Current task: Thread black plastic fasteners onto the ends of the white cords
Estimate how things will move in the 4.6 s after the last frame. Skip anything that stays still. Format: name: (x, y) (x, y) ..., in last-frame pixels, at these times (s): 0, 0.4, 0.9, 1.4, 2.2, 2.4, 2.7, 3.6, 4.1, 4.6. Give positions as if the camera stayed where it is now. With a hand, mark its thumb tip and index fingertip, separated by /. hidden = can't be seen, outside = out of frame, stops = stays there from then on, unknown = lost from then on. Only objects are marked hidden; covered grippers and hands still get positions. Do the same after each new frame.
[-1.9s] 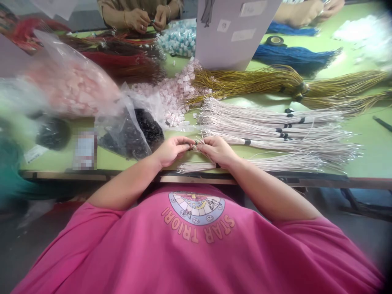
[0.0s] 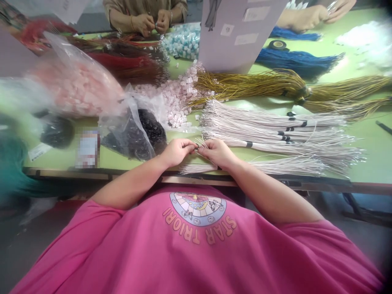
left hand: (196, 147)/(197, 150) (192, 144)/(193, 146) (194, 144)/(192, 148) (193, 146)/(194, 145) (196, 147)/(195, 151) (197, 147)/(194, 152) (195, 146)/(195, 150) (192, 146)/(193, 144) (190, 142)/(189, 146) (190, 148)/(196, 145)
right hand: (198, 150)/(202, 156) (200, 148)/(199, 148) (202, 148)/(204, 150) (201, 150)/(206, 153) (201, 149)/(205, 154) (201, 149)/(205, 155) (200, 149)/(204, 155) (202, 147)/(202, 147) (201, 146)/(200, 148) (202, 147)/(200, 152)

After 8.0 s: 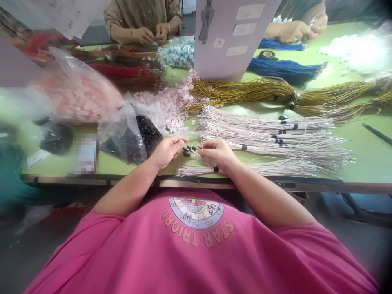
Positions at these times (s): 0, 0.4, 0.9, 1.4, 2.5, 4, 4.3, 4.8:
left hand: (185, 145)/(188, 142) (189, 149)/(190, 151) (191, 153)/(191, 150) (189, 149)/(188, 148) (193, 156)/(193, 153) (187, 148)/(186, 147) (188, 148)/(187, 146) (191, 150)/(191, 151)

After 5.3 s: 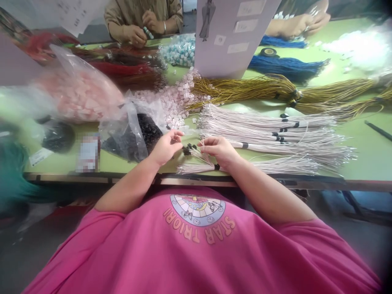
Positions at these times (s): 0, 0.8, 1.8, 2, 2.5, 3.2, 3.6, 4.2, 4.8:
left hand: (182, 147)/(184, 140) (188, 150)/(193, 146) (191, 150)/(190, 146) (192, 151)/(191, 147) (192, 152)/(192, 148) (182, 147)/(185, 142) (191, 145)/(188, 151) (193, 153)/(192, 150) (193, 152)/(190, 149)
right hand: (200, 150)/(199, 147) (196, 150)/(198, 154) (198, 151)/(198, 156) (197, 151)/(199, 157) (196, 151)/(200, 157) (200, 151)/(198, 148) (200, 151)/(199, 152) (199, 153)/(199, 154) (198, 151)/(198, 155)

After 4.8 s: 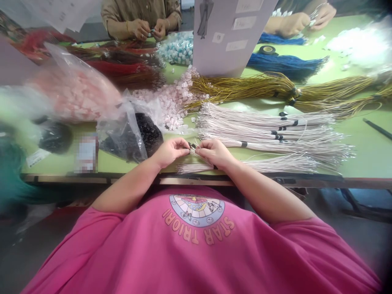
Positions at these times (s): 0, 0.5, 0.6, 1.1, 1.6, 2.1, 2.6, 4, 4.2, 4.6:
left hand: (192, 151)/(189, 149) (191, 149)/(191, 146) (191, 149)/(191, 146) (192, 153)/(194, 150) (179, 146)/(186, 141) (176, 144)/(177, 134) (175, 141)/(179, 135) (191, 152)/(192, 151) (192, 152)/(192, 152) (190, 150)/(190, 148)
right hand: (197, 151)/(197, 155) (197, 150)/(199, 155) (197, 150)/(199, 155) (196, 151)/(198, 156) (198, 150)/(196, 146) (201, 150)/(199, 150) (200, 151)/(198, 153) (197, 151)/(196, 155) (196, 151)/(195, 156) (196, 148)/(195, 152)

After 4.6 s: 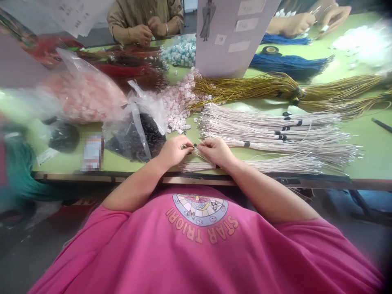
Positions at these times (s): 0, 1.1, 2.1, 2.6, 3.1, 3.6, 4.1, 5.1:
left hand: (193, 149)/(193, 148) (191, 148)/(188, 145) (197, 151)/(195, 149) (195, 150)/(193, 148) (174, 155)/(176, 156) (192, 148)/(192, 146) stops
right hand: (199, 148)/(198, 151) (202, 150)/(201, 153) (200, 150)/(198, 153) (200, 149)/(198, 151) (201, 148)/(199, 148) (200, 149)/(198, 150) (201, 151)/(198, 153) (199, 167)/(199, 167)

